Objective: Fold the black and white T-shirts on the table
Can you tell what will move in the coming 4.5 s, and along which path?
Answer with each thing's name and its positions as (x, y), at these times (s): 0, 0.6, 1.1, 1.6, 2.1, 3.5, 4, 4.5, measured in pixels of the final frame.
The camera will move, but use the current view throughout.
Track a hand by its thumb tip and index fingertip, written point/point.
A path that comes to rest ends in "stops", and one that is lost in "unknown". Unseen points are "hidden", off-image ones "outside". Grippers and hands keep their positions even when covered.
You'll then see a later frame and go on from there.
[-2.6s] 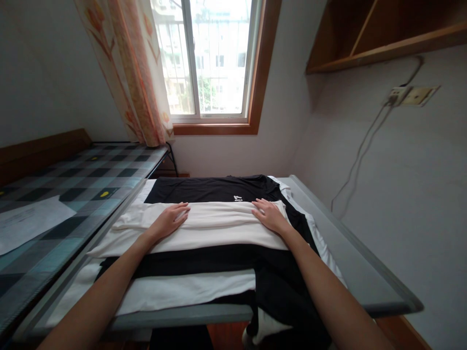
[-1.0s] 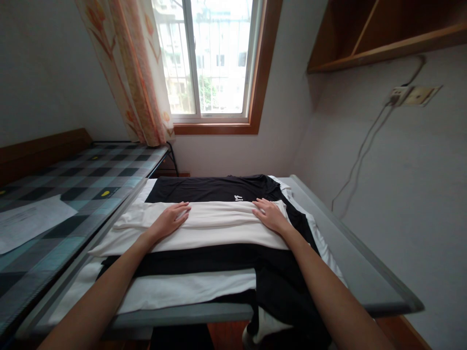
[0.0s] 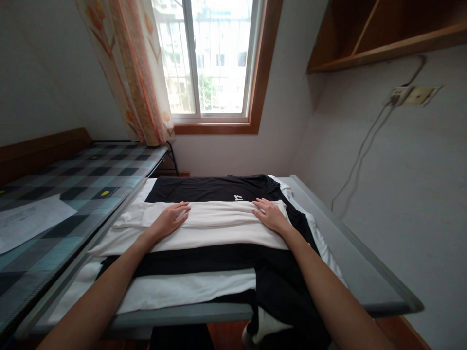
left hand: (189, 215)/(192, 209) (189, 215)/(192, 209) (189, 214)/(191, 209) (189, 215)/(191, 209) (180, 211)/(176, 200) (135, 214)/(129, 216) (135, 212)/(129, 209) (171, 198)/(170, 191)

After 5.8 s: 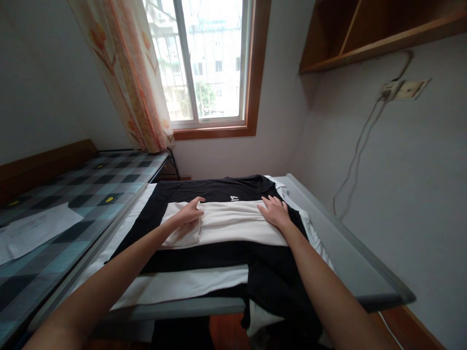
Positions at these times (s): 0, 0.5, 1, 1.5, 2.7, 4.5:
left hand: (200, 214)/(204, 203) (206, 211)/(201, 202) (203, 230)/(201, 213) (202, 245)/(205, 221) (206, 228)/(211, 215) (206, 228)/(210, 216)

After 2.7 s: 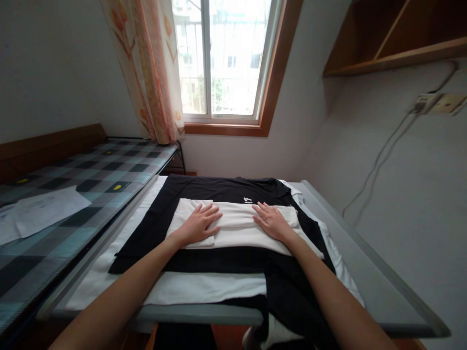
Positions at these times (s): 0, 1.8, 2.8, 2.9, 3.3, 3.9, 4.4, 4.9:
cream white T-shirt: (235, 226) (238, 226) (229, 224) (222, 224) (216, 224) stops
left hand: (219, 229)/(224, 215) (219, 228)/(223, 216) (219, 228)/(223, 216) (219, 229)/(223, 216) (216, 230)/(224, 216) (223, 240)/(229, 229) (226, 240)/(221, 242) (226, 242)/(231, 222)
right hand: (254, 217)/(252, 207) (285, 213)/(291, 213) (262, 199)/(263, 197) (241, 201)/(242, 198) (225, 216)/(224, 212) (227, 198)/(227, 200) (220, 196)/(220, 197) (228, 208)/(228, 200)

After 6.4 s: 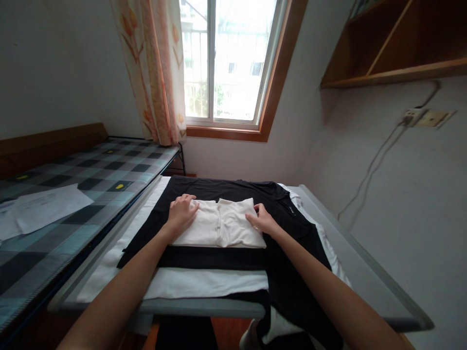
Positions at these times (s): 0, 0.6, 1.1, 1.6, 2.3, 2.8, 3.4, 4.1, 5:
cream white T-shirt: (219, 224) (240, 219) (226, 218) (217, 220) (220, 220) (223, 219) (238, 215) (269, 213) (322, 167)
left hand: (197, 204)/(196, 199) (199, 203)/(198, 204) (204, 193)/(213, 200) (208, 206)/(200, 194) (207, 207)/(208, 201) (205, 207)/(207, 204) (217, 217)/(217, 217) (201, 212)/(196, 199) (183, 209)/(180, 197)
right hand: (247, 215)/(251, 210) (268, 206)/(271, 211) (237, 194)/(234, 193) (214, 227)/(215, 209) (233, 219)/(237, 217) (236, 215)/(238, 211) (245, 221)/(252, 203) (283, 213)/(280, 198) (331, 166)/(333, 158)

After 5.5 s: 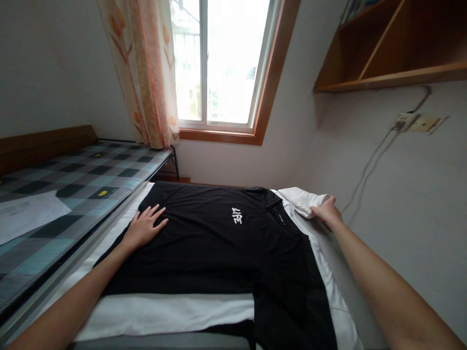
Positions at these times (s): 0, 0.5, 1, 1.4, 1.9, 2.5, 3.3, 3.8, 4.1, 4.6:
left hand: (165, 220)/(164, 208) (147, 215)/(133, 215) (141, 215)/(131, 213) (136, 212)/(130, 206) (136, 212)/(130, 206) (136, 212)/(130, 205) (134, 211)/(128, 206) (160, 224)/(161, 211) (159, 227)/(160, 211) (153, 240)/(152, 220)
right hand: (308, 206)/(322, 196) (283, 220)/(289, 215) (285, 222)/(290, 215) (282, 223)/(286, 217) (302, 206)/(301, 205) (294, 208)/(296, 199) (253, 217)/(255, 208) (254, 220)/(256, 210) (258, 228)/(261, 216) (269, 232)/(272, 220)

